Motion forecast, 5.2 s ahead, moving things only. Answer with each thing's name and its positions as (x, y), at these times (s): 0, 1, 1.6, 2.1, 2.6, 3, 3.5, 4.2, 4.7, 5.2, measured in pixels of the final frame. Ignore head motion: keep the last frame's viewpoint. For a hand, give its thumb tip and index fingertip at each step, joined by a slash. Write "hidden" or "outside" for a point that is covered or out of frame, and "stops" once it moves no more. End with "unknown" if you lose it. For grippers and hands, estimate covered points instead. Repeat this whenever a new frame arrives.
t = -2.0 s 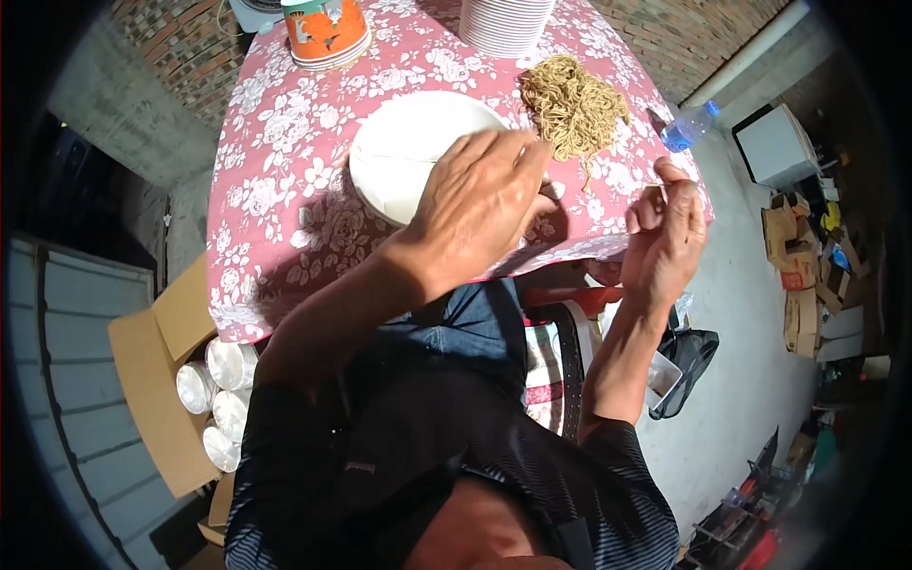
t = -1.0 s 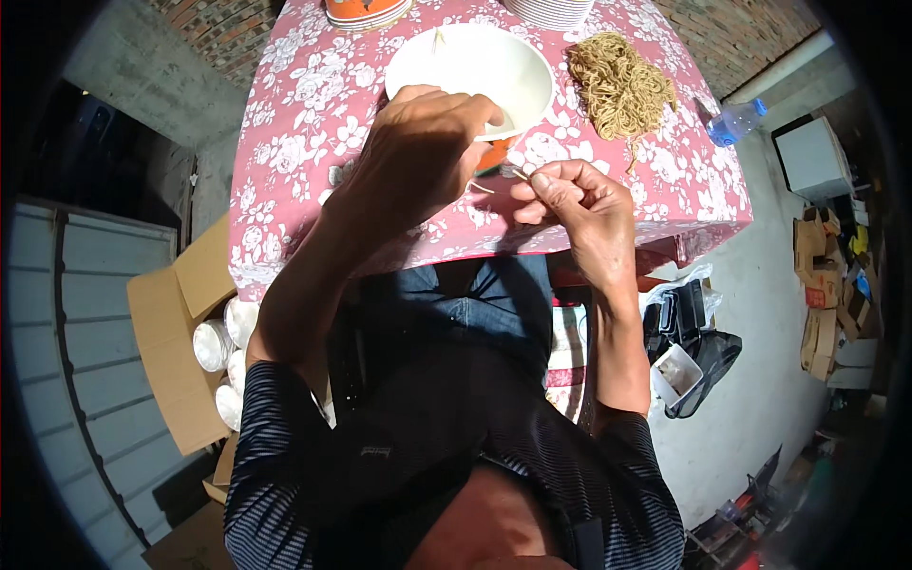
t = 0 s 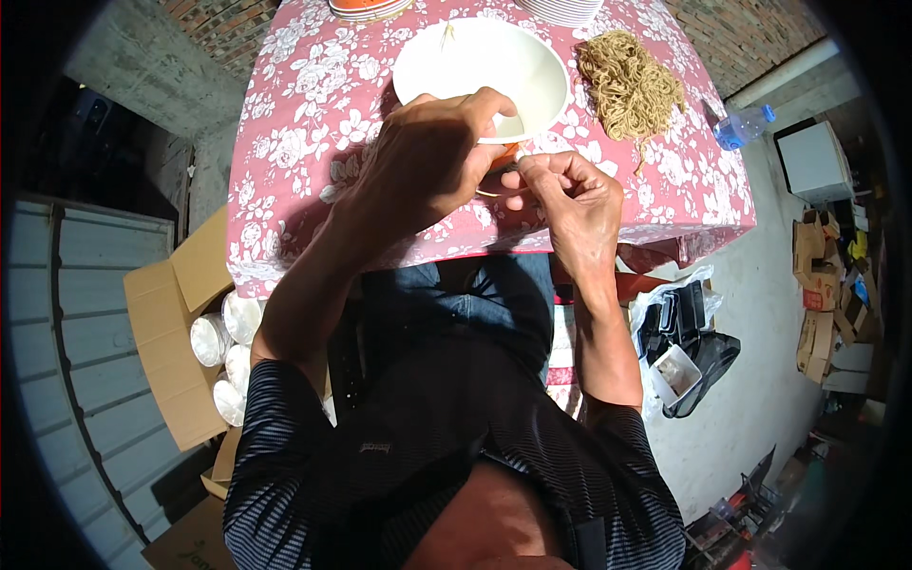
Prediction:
orange paper bucket: (482, 83) (478, 78) (438, 90) (459, 160) (446, 364) (440, 378) (426, 413) (444, 381) (447, 385) (438, 377)
piece of twine: (502, 194) (492, 193) (498, 169) (527, 153) (509, 327) (476, 341) (430, 389) (479, 354) (480, 359) (467, 342)
left hand: (494, 144)/(500, 116) (503, 136)/(510, 133) (489, 87)/(489, 93) (525, 102)/(513, 94) (543, 289)/(556, 246) (481, 304)/(478, 297) (451, 375)/(448, 365) (475, 353)/(475, 339) (463, 361)/(463, 348) (459, 348)/(482, 335)
right hand: (529, 162)/(519, 167) (521, 158)/(512, 165) (533, 160)/(519, 172) (558, 124)/(552, 149) (552, 236)/(535, 248) (513, 334)/(501, 341) (459, 369)/(460, 369) (479, 360)/(480, 354) (485, 365)/(483, 362) (515, 314)/(505, 316)

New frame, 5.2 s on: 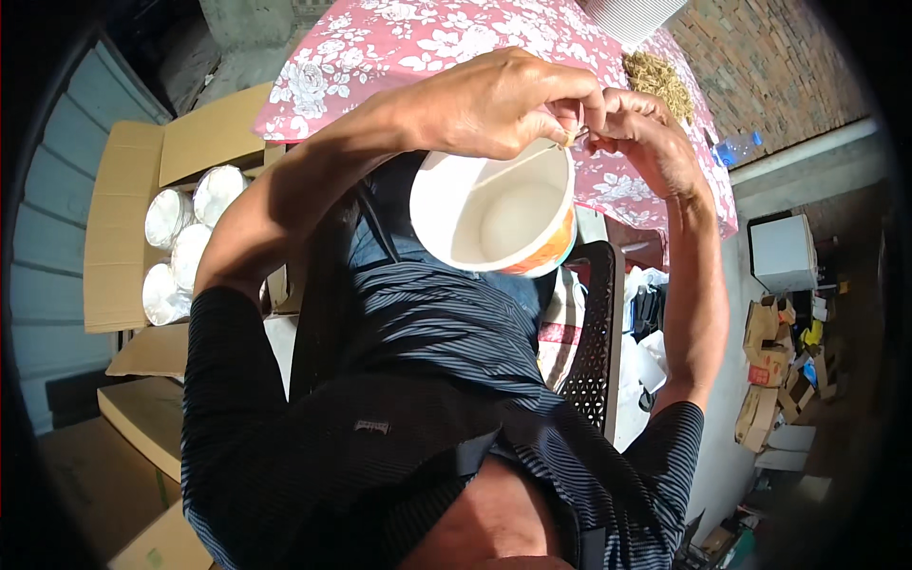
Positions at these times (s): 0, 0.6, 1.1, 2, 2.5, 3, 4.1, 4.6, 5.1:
orange paper bucket: (496, 202) (490, 260) (479, 271) (479, 273) (483, 276) (476, 273) (472, 271) (474, 270) (480, 271)
piece of twine: (559, 142) (549, 191) (534, 232) (534, 256) (522, 232) (515, 227) (509, 227) (518, 242) (532, 243)
left hand: (563, 129)/(588, 119) (537, 161)/(545, 147) (527, 220)/(536, 191) (522, 212)/(525, 199) (518, 206)/(524, 189) (511, 197)/(515, 191) (514, 182)/(513, 189) (518, 193)/(515, 201) (505, 192)/(511, 182)
right hand: (611, 119)/(596, 129) (559, 199)/(549, 201) (537, 232)/(530, 232) (536, 217)/(532, 224) (535, 217)/(533, 225) (534, 218)/(538, 217) (523, 209)/(541, 182) (527, 220)/(524, 207) (548, 207)/(541, 216)

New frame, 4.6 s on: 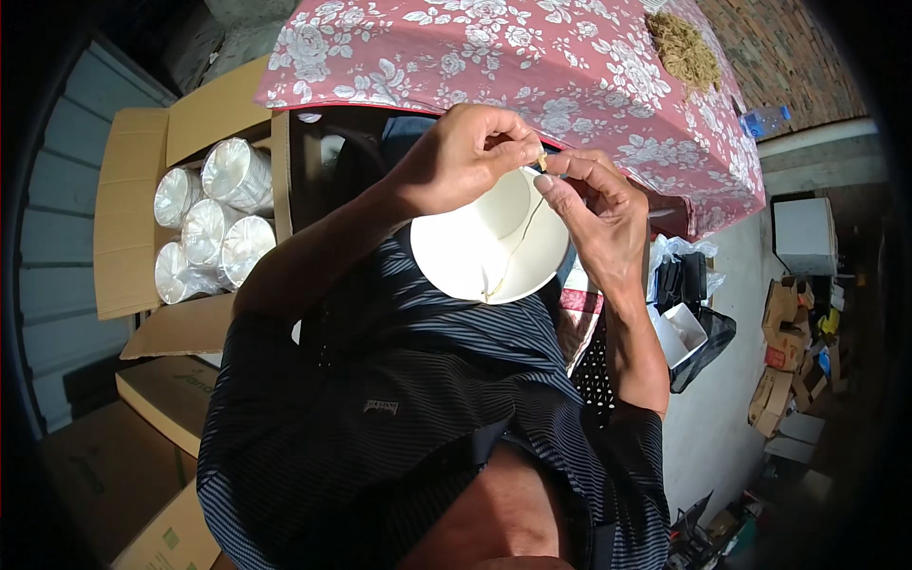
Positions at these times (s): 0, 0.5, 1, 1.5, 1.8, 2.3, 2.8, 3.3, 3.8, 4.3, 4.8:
orange paper bucket: (490, 234) (497, 234) (495, 247) (542, 215) (532, 179) (473, 54) outside outside outside stops
piece of twine: (539, 204) (554, 205) (562, 216) (624, 208) (535, 177) (465, 59) hidden hidden hidden hidden outside
left hand: (537, 150)/(534, 159) (523, 148)/(530, 139) (552, 174)/(554, 164) (524, 152)/(520, 147) (483, 132)/(480, 130) (395, 25)/(399, 26) outside unknown
right hand: (548, 180)/(545, 165) (571, 167)/(563, 176) (580, 165)/(572, 177) (668, 154)/(659, 134) (572, 265)/(590, 210) (539, 157)/(553, 98) outside outside outside outside outside

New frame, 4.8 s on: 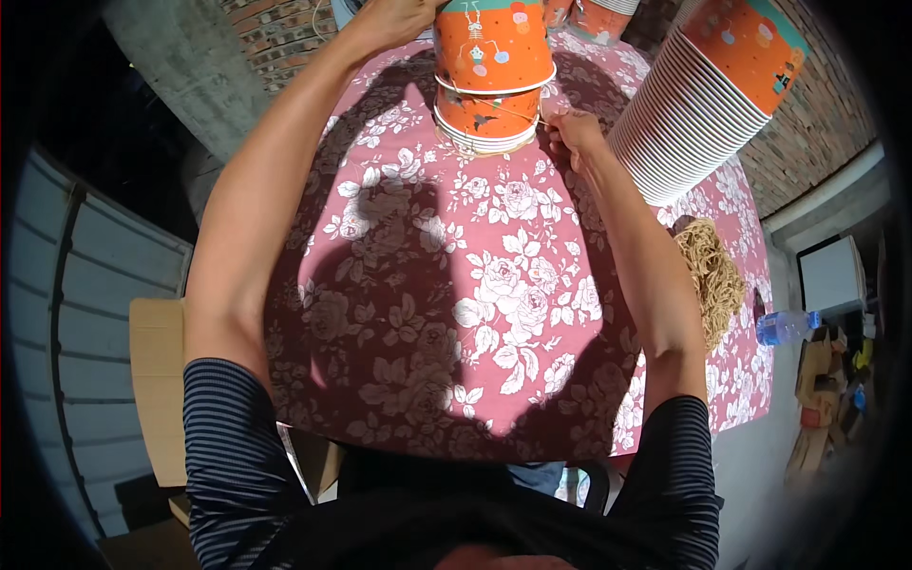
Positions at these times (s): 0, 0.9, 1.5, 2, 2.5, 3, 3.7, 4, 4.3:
orange paper bucket: (492, 43) (500, 79) stops
orange paper bucket: (745, 48) (744, 42) (748, 41) hidden (552, 262) (542, 342) (531, 357) stops
piece of twine: hidden hidden hidden hidden hidden hidden (590, 459) (593, 435) (607, 420)
left hand: outside (664, 91)/(684, 77) (698, 103)/(714, 95) (743, 99)/(720, 48) (582, 367)/(600, 340) (557, 449)/(577, 434) (571, 475)/(578, 459) (538, 475)/(534, 470) (529, 473)/(524, 470)
right hand: (542, 113)/(543, 121) (766, 16)/(770, 8) outside unknown

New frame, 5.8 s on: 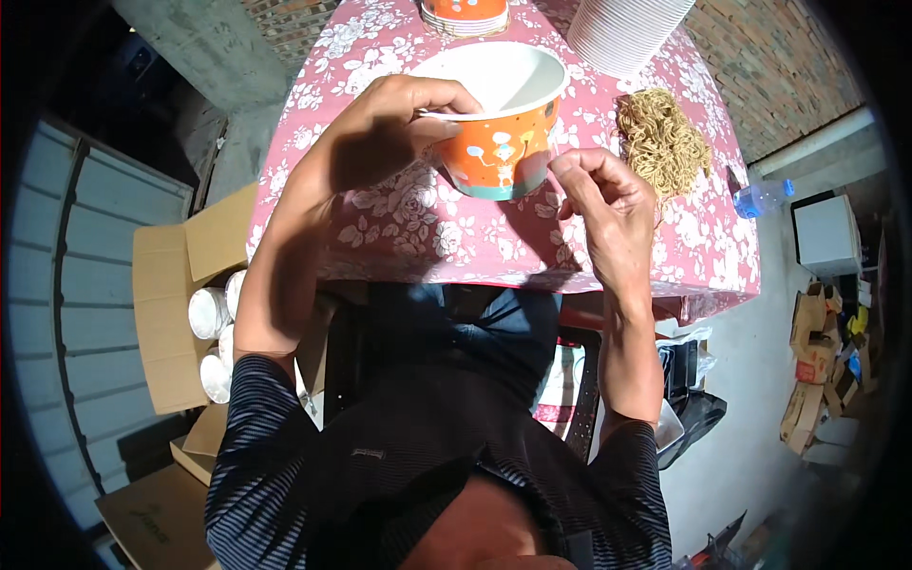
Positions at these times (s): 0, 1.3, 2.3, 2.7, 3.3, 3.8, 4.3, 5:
orange paper bucket: (493, 121) (505, 123) (486, 127) (476, 122) (464, 121) (484, 164) (470, 164) (464, 159)
piece of twine: (553, 160) (547, 165) (542, 196) (527, 198) (509, 184) (558, 172) (565, 160) (553, 189)
left hand: (451, 128)/(472, 116) (461, 161)/(479, 158) (535, 190)/(522, 188) (510, 180)/(509, 171) (530, 170)/(532, 168) (532, 177)/(529, 179) (540, 175)/(536, 177) (545, 157)/(552, 151)
right hand: (562, 166)/(552, 166) (561, 167)/(548, 181) (554, 186)/(562, 234) (537, 178)/(534, 218) (517, 210)/(510, 217) (568, 188)/(565, 180) (539, 195)/(549, 167) (569, 209)/(568, 202)

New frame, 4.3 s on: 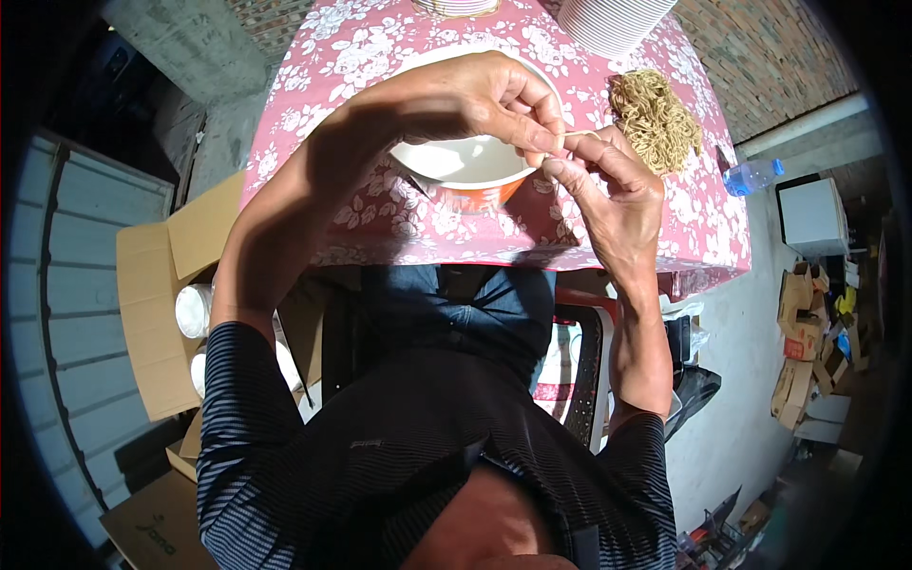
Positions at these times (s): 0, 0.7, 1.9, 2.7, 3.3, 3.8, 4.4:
orange paper bucket: (475, 140) (469, 134) (485, 125) (486, 120) (478, 111) (495, 126) (496, 128)
piece of twine: (573, 135) (561, 164) (573, 175) (570, 172) (572, 173) (578, 178) (580, 178)
left hand: (550, 149)/(544, 152) (555, 131)/(560, 127) (565, 162)/(562, 141) (565, 173)/(554, 156) (559, 167)/(555, 154) (573, 166)/(557, 167) (574, 166)/(558, 162)
right hand: (547, 170)/(557, 143) (576, 184)/(575, 177) (577, 187)/(571, 173) (564, 182)/(569, 181) (571, 180)/(575, 177) (573, 187)/(584, 179) (574, 185)/(586, 183)

